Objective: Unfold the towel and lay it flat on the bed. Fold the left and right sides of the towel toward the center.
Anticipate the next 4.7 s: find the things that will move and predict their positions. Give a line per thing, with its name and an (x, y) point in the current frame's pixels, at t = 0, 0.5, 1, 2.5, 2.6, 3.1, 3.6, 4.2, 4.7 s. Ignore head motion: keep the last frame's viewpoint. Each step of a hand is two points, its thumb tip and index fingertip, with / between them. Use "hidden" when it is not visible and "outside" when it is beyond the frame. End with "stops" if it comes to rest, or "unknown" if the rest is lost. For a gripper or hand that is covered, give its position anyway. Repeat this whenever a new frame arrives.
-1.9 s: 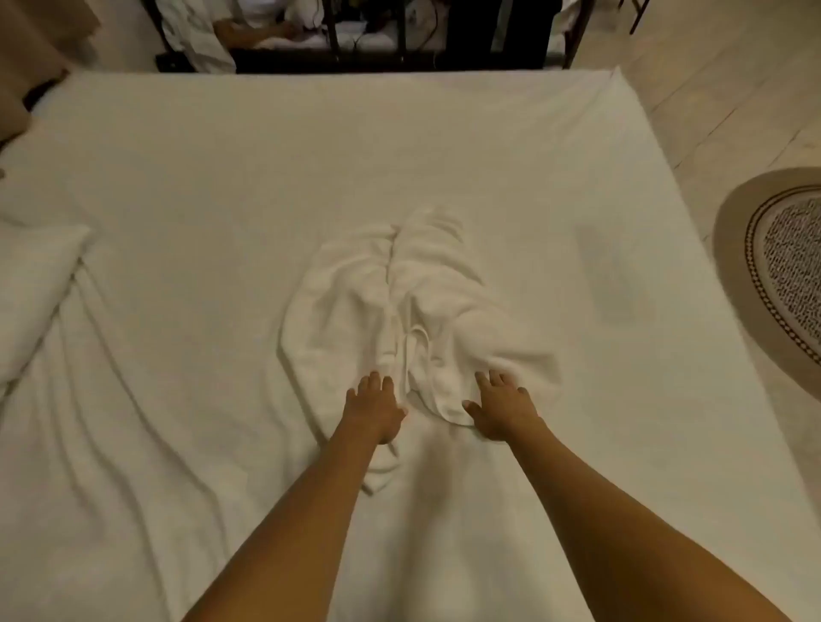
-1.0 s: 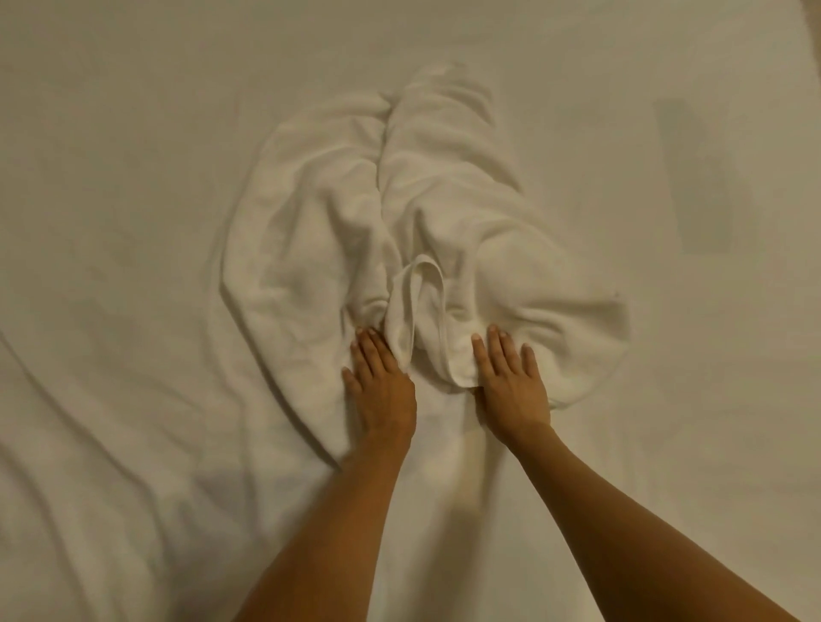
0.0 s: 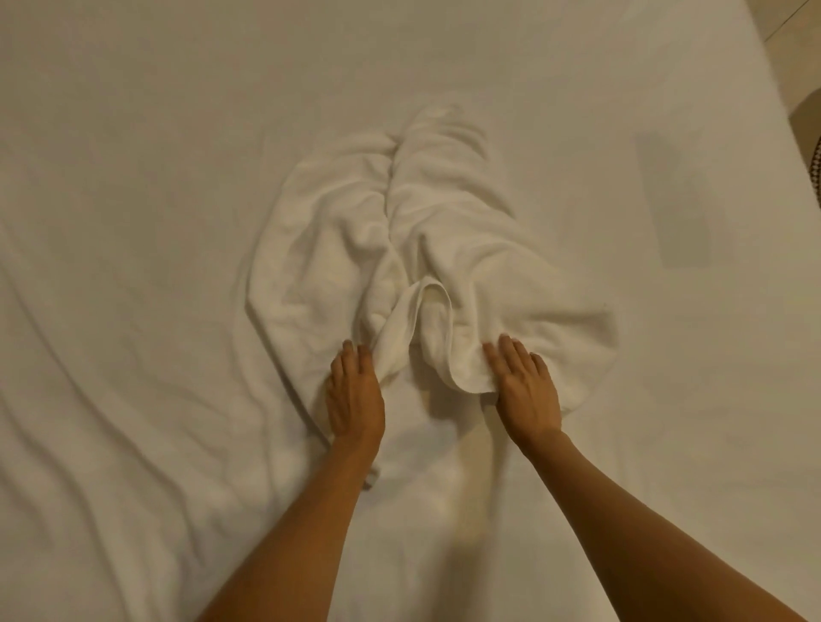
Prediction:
white towel: (417, 272) (418, 294) (407, 240) (420, 193) (418, 209) (419, 277) (416, 278) stops
left hand: (361, 387)/(362, 349) (375, 478)/(384, 458) (357, 232)/(347, 207) (177, 305)/(229, 237) (176, 345)/(233, 287) (208, 455)/(249, 392) (212, 471)/(245, 426) (318, 482)/(321, 437) (388, 417)/(379, 376)
right hand: (508, 389)/(493, 346) (516, 435)/(490, 396) (525, 257)/(523, 246) (622, 313)/(598, 255) (630, 340)/(593, 287) (584, 469)/(560, 410) (572, 481)/(558, 433) (516, 482)/(518, 438) (556, 424)/(568, 387)

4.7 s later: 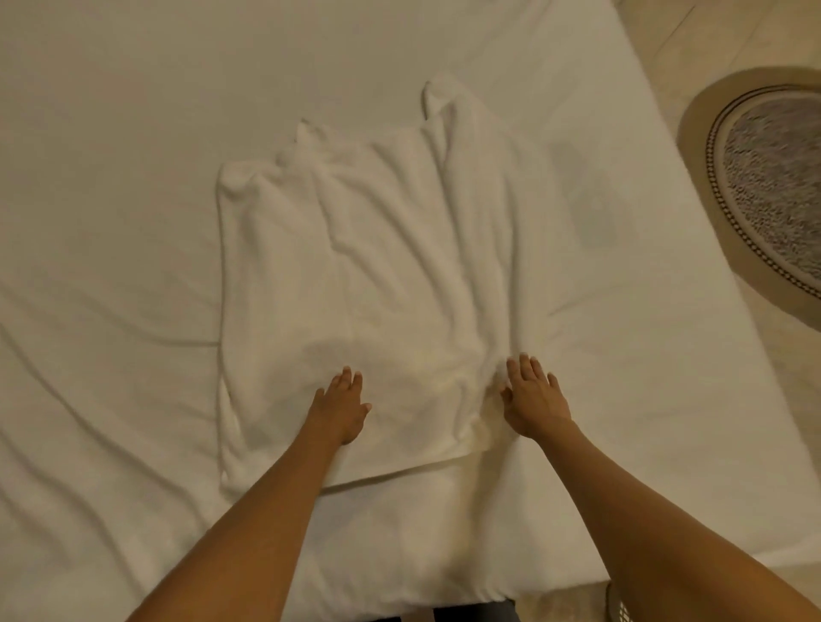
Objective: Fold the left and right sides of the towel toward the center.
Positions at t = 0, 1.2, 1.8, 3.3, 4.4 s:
white towel: (378, 301) (378, 301) (378, 301) (356, 292) (440, 284)
left hand: (368, 399)/(356, 367) (494, 264)/(485, 236) (530, 234)/(512, 205) (433, 245)/(420, 218) (576, 215)/(574, 213)
right hand: (505, 383)/(512, 354) (529, 280)/(546, 268) (528, 298)/(544, 284) (466, 240)/(490, 230) (635, 302)/(635, 291)

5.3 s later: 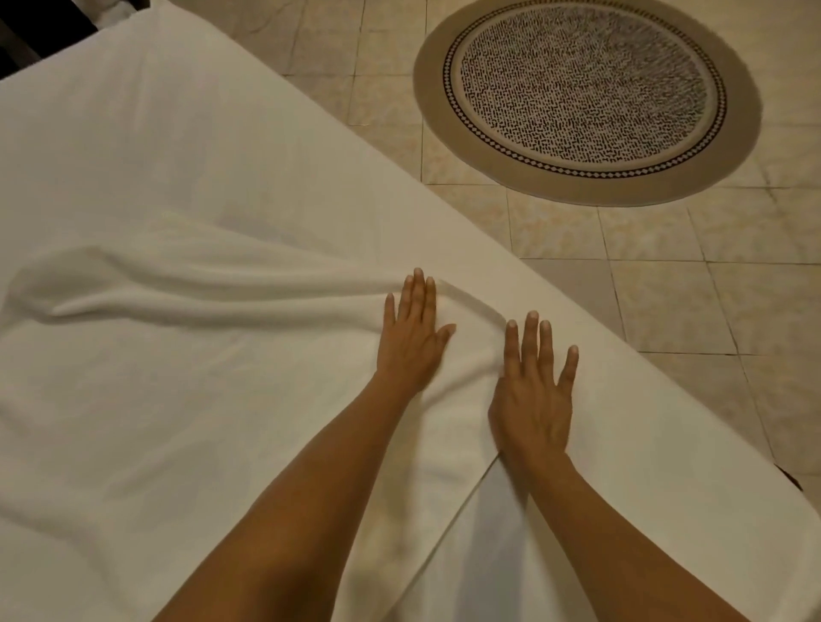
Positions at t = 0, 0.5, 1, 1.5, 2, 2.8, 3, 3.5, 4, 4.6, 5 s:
white towel: (180, 462) (93, 460) (93, 460) (93, 460) (93, 460) (192, 415) (223, 414) (258, 448) stops
left hand: (450, 321)/(426, 280) (449, 323)/(439, 282) (286, 303)/(273, 264) (176, 259)/(151, 238) (192, 243)/(148, 213) (157, 177)/(172, 190) (209, 155)/(198, 133) (250, 216)/(228, 185) (217, 292)/(198, 264) (91, 570)/(53, 531) outside
right hand: (517, 380)/(523, 322) (492, 367)/(517, 327) (403, 330)/(419, 303) (271, 254)/(286, 234) (259, 259)/(267, 230) (292, 199)/(284, 185) (318, 186)/(309, 164) (290, 229)/(296, 199) (275, 298)/(289, 265) (210, 499)/(221, 442) outside/(114, 621)

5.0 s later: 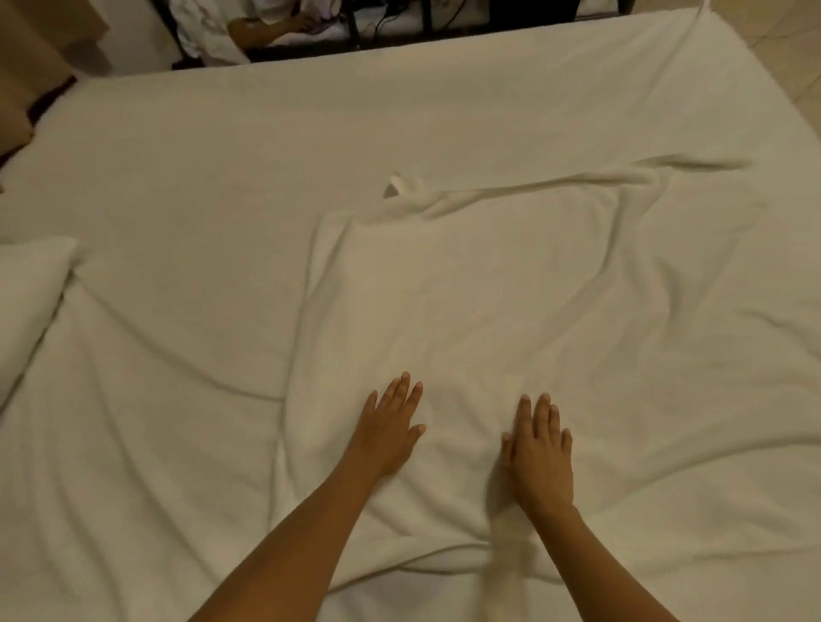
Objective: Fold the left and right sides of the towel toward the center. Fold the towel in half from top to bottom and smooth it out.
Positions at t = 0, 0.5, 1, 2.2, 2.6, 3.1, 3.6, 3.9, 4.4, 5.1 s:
white towel: (552, 365) (552, 365) (539, 365) (591, 347) (592, 346) (589, 341) (583, 346) (587, 345) (540, 370) (359, 404)
left hand: (421, 419)/(417, 377) (299, 484)/(309, 455) (292, 416)/(309, 396) (462, 358)/(468, 325) (436, 363)/(436, 342) (404, 361)/(419, 330) (370, 341)/(392, 341) (352, 332)/(376, 316) (222, 427)/(257, 410) outside
right hand: (508, 431)/(529, 396) (354, 510)/(380, 463) (263, 584)/(324, 510) (522, 432)/(532, 389) (507, 418)/(525, 379) (500, 404)/(500, 356) (498, 429)/(489, 381) (489, 464)/(478, 404) (382, 507)/(386, 452) (112, 596)/(133, 536)

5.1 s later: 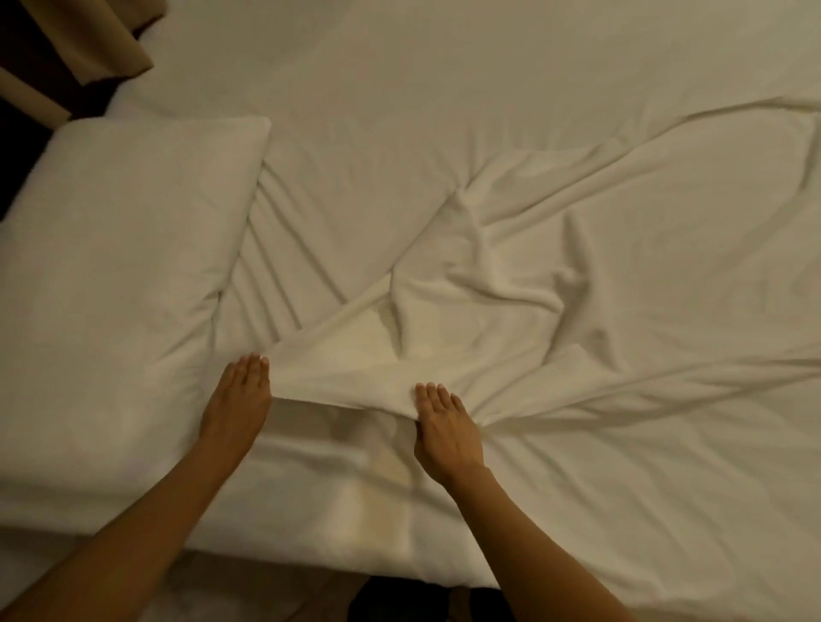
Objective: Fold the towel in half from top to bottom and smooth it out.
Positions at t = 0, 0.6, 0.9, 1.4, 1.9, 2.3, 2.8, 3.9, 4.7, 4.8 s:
white towel: (629, 282) (586, 299) (586, 299) (586, 299) (577, 296) (633, 323) (642, 321) (632, 324) (510, 268) (501, 271)
left hand: (240, 405)/(244, 383) (346, 418)/(333, 381) (363, 367)/(338, 340) (395, 288)/(388, 267) (394, 289)/(398, 268) (461, 333)/(460, 327) (484, 340)/(473, 325) (498, 304)/(495, 316) (313, 171)/(313, 177) (313, 181)/(312, 186)
right hand: (425, 416)/(422, 376) (475, 434)/(490, 399) (473, 373)/(486, 343) (489, 219)/(474, 185) (490, 214)/(480, 196) (610, 288)/(584, 271) (538, 273)/(539, 245) (548, 202)/(552, 209) (454, 95)/(449, 95) (443, 97)/(437, 95)

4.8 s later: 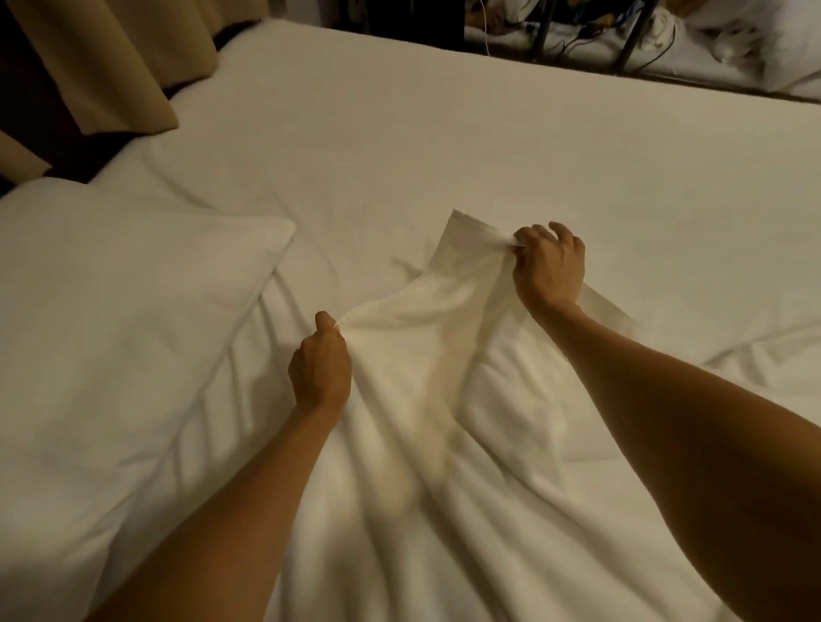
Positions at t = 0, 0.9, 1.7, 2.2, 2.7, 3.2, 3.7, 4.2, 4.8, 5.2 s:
white towel: (564, 475) (564, 441) (572, 447) (545, 426) (545, 426) (545, 426) (535, 408) (566, 426) (589, 444) (624, 458)
left hand: (329, 328)/(328, 331) (412, 330)/(393, 296) (449, 240)/(456, 227) (486, 279)/(469, 250) (430, 320)/(405, 304) (369, 382)/(343, 354) (366, 373)/(340, 348) (329, 503)/(290, 478) (352, 537)/(308, 511) (443, 573)/(410, 522)
right hand: (531, 248)/(522, 241) (555, 264)/(560, 251) (640, 283)/(645, 277) (579, 297)/(593, 275) (532, 262)/(544, 234) (359, 261)/(349, 243) (379, 261)/(367, 252) (419, 282)/(413, 281) (450, 299)/(432, 283) (552, 308)/(524, 277)

